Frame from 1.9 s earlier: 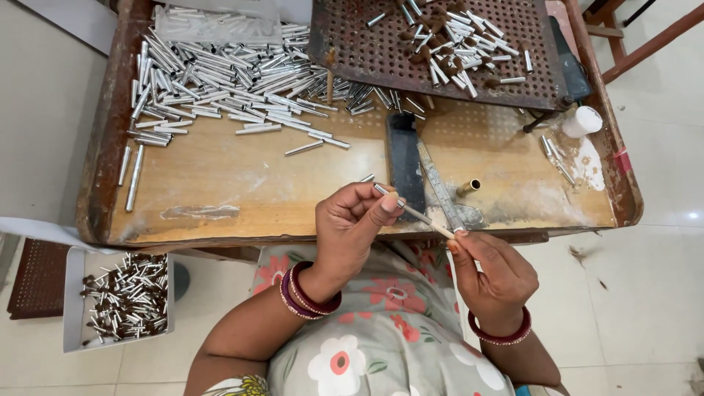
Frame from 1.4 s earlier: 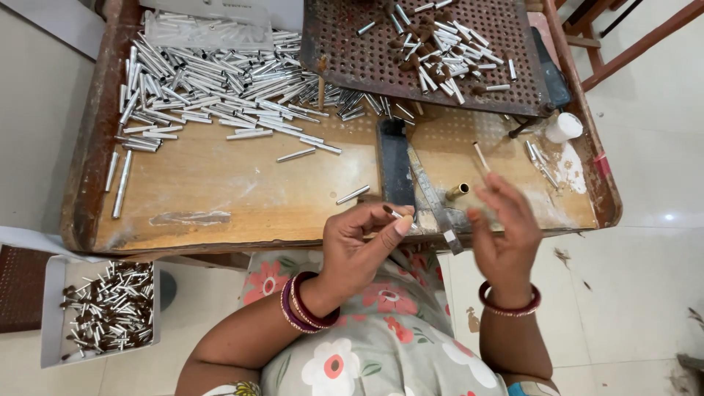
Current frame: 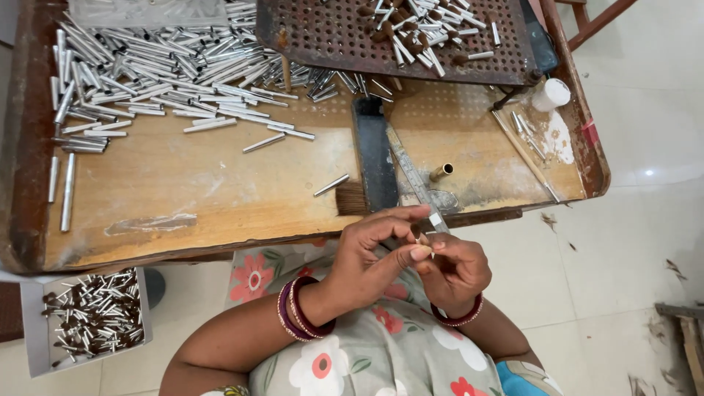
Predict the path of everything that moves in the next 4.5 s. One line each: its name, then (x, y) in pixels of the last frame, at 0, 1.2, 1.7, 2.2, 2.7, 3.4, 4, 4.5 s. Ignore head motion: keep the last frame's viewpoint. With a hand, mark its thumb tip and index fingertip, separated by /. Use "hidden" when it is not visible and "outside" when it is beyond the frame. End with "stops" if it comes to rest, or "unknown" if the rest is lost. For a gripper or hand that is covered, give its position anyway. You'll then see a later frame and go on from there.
silver ferrule with brown bristles: (425, 244) (453, 239) hidden hidden hidden hidden hidden hidden
short silver ferrule: (331, 185) (331, 185) (332, 183) (296, 137) stops
tuft of brown bristles: hidden hidden hidden hidden (344, 190) (398, 212) (385, 197) (429, 217)
left hand: (420, 252)/(415, 247) (422, 285)/(410, 260) (312, 181)/(317, 166) (336, 193)/(339, 152) (337, 209)/(336, 178) (389, 207)/(379, 209) (372, 197)/(372, 207) (425, 218)/(422, 225)
right hand: (420, 267)/(434, 246) (469, 247)/(466, 237) (450, 85)/(453, 66) (378, 217)/(383, 201) (352, 198)/(357, 194) (402, 208)/(416, 200) (479, 175)/(485, 170) (424, 231)/(430, 214)

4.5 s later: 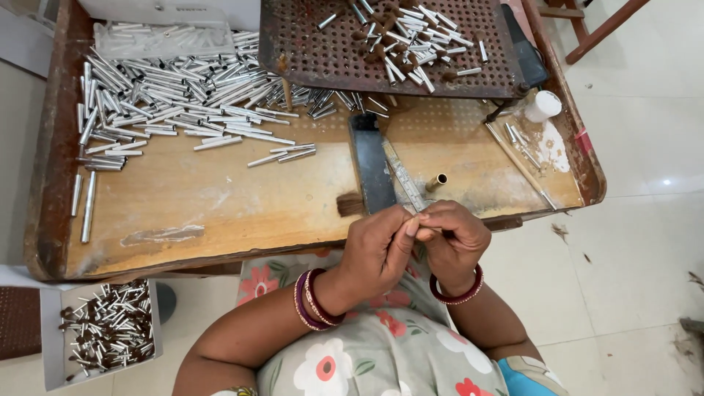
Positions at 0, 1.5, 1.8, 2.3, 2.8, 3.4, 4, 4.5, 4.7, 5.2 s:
small brass cylinder cup: (436, 183) (436, 183) (449, 180) (449, 178) (446, 173) (434, 179) stops
tuft of brown bristles: (422, 222) (445, 177) (448, 176) (448, 175) (443, 170) (436, 173) (446, 207) (431, 214) (433, 210) (469, 201)
left hand: (417, 223)/(416, 230) (356, 182)/(343, 157) (324, 173)/(312, 171) (325, 177)/(320, 182) (323, 177)/(316, 176) (342, 184)/(332, 178) (428, 203)/(429, 201) (427, 212)/(426, 219) (424, 213)/(421, 219) (274, 156)/(266, 148)
right hand: (419, 236)/(425, 220) (427, 212)/(454, 155) (434, 181)/(447, 174) (434, 184)/(445, 173) (430, 185)/(443, 177) (432, 170)/(438, 166) (472, 205)/(464, 203) (428, 230)/(435, 210) (428, 213)/(437, 211) (485, 197)/(486, 194)

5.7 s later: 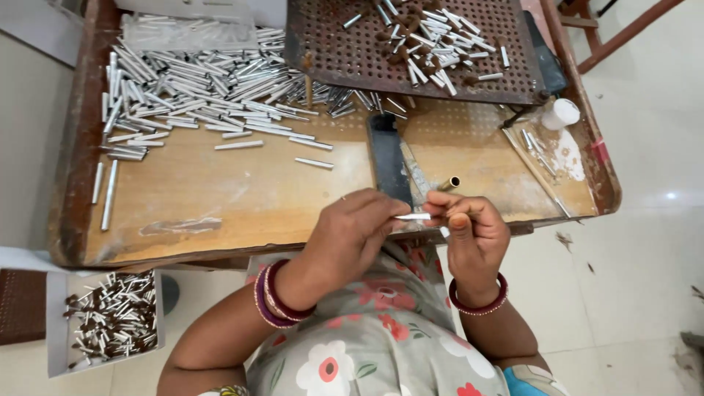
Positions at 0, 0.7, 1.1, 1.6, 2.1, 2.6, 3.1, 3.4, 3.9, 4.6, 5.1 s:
wooden rod with metal tips: (537, 173) (537, 173) (537, 173) (537, 173) (537, 173) (537, 173) (537, 173) (526, 148) (446, 219) (455, 214) (518, 173)
short silver ferrule: (412, 217) (425, 234) (423, 236) (416, 232) (421, 238) (430, 230) (412, 196) (347, 163) (369, 177) (378, 186) (430, 235)
tuft of brown bristles: (437, 220) (443, 236) (439, 236) (441, 235) (437, 239) hidden hidden hidden hidden (367, 179) hidden
left hand: (396, 223)/(402, 206) (412, 236)/(419, 222) (411, 238)/(417, 224) (404, 235)/(410, 225) (409, 243)/(411, 230) (401, 232)/(404, 221) (410, 204)/(414, 195) (351, 171)/(348, 160) (367, 181)/(369, 176) (383, 193)/(378, 192) (419, 227)/(418, 215)
right hand: (458, 215)/(452, 209) (450, 235)/(444, 230) (433, 242)/(442, 235) (415, 269)/(436, 219) (434, 291)/(454, 211) (438, 230)/(447, 221) (420, 210)/(426, 198) (521, 163)/(532, 154) (446, 220)/(457, 215) (442, 214)/(451, 208) (423, 240)/(427, 226)

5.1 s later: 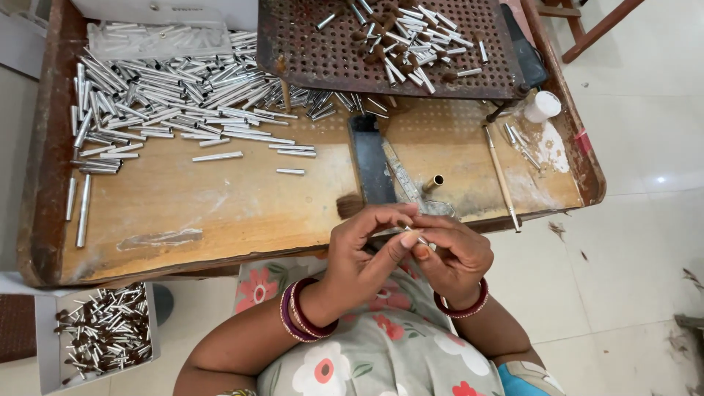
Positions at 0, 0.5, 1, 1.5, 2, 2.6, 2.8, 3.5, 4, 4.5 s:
short silver ferrule: (421, 240) (416, 248) (425, 245) (446, 251) (449, 252) (404, 199) hidden hidden hidden hidden
tuft of brown bristles: hidden hidden hidden (439, 240) (440, 240) (391, 183) hidden hidden hidden hidden
tuft of brown bristles: hidden hidden hidden hidden hidden hidden hidden (353, 216) (347, 205) (390, 197)
left hand: (408, 234)/(407, 221) (397, 228)/(406, 233) (424, 254)/(423, 252) (411, 281)/(400, 268) (418, 275)/(403, 266) (374, 211)/(367, 198) (338, 190)/(336, 179) (323, 217)/(308, 164) (345, 221)/(341, 201) (345, 220)/(342, 209)
right hand: (415, 246)/(418, 230) (417, 259)/(421, 243) (423, 278)/(436, 255) (455, 259)/(453, 251) (459, 262)/(454, 250) (402, 209)/(407, 201) (416, 87)/(429, 72) (370, 231)/(373, 217) (355, 210)/(358, 206) (394, 198)/(399, 193)

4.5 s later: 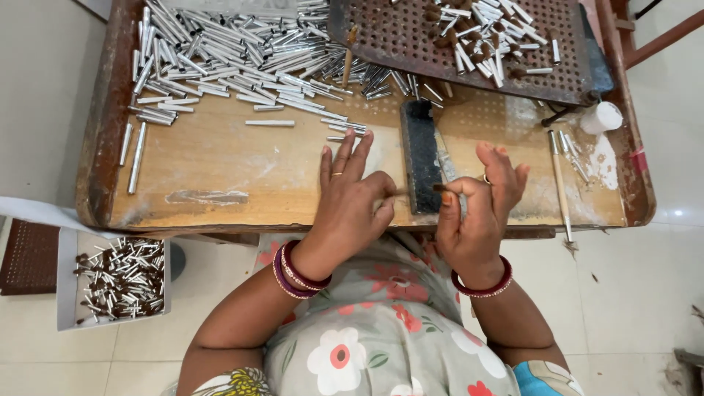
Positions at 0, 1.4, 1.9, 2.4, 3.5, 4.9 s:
small brass cylinder cup: (487, 179) (487, 179) (487, 179) (487, 179) (507, 194) (499, 187)
tuft of brown bristles: (440, 188) (468, 233) (488, 183) hidden (499, 189) (486, 182)
left hand: (389, 203)/(387, 193) (462, 220)/(456, 227) (471, 187)/(496, 144) (467, 185)/(485, 121) (404, 165)/(394, 163) (409, 176)/(400, 165)
right hand: (445, 190)/(449, 186) (474, 233)/(477, 222) (503, 181)/(498, 182) (463, 227)/(493, 169) (480, 189)/(496, 182) (484, 178)/(493, 173)

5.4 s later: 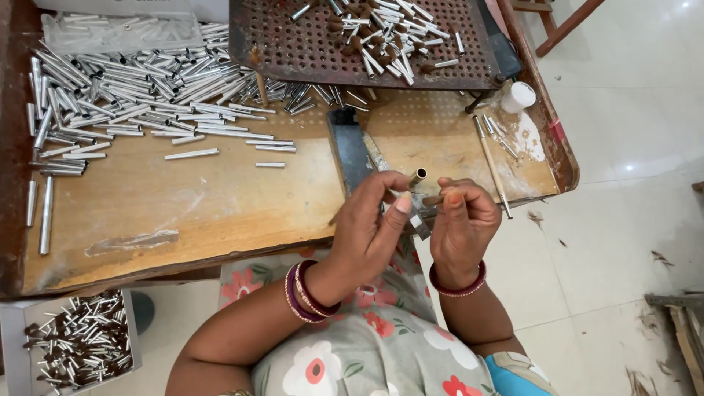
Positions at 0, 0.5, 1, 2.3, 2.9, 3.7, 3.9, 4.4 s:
wooden rod with metal tips: (493, 167) (493, 167) (493, 167) (493, 167) (493, 167) (493, 167) (493, 167) (431, 223)
short silver ferrule: (271, 165) (271, 165) (271, 165) (398, 223) (395, 225) (394, 228) (392, 220) (349, 190)
tuft of brown bristles: (432, 200) (422, 218) (434, 214) (409, 223) (417, 226) hidden hidden hidden
left hand: (405, 198)/(404, 185) (413, 213)/(409, 222) (331, 174)/(326, 163) (383, 229)/(394, 210) (379, 230)/(392, 215) (397, 233)/(394, 224) (392, 227)/(393, 221) (351, 196)/(355, 188)
right hand: (453, 196)/(448, 192) (428, 232)/(429, 203) (447, 213)/(448, 210) (421, 220)/(416, 216) (400, 258)/(406, 214) (410, 244)/(413, 217) (415, 223)/(420, 212) (438, 219)/(445, 213)

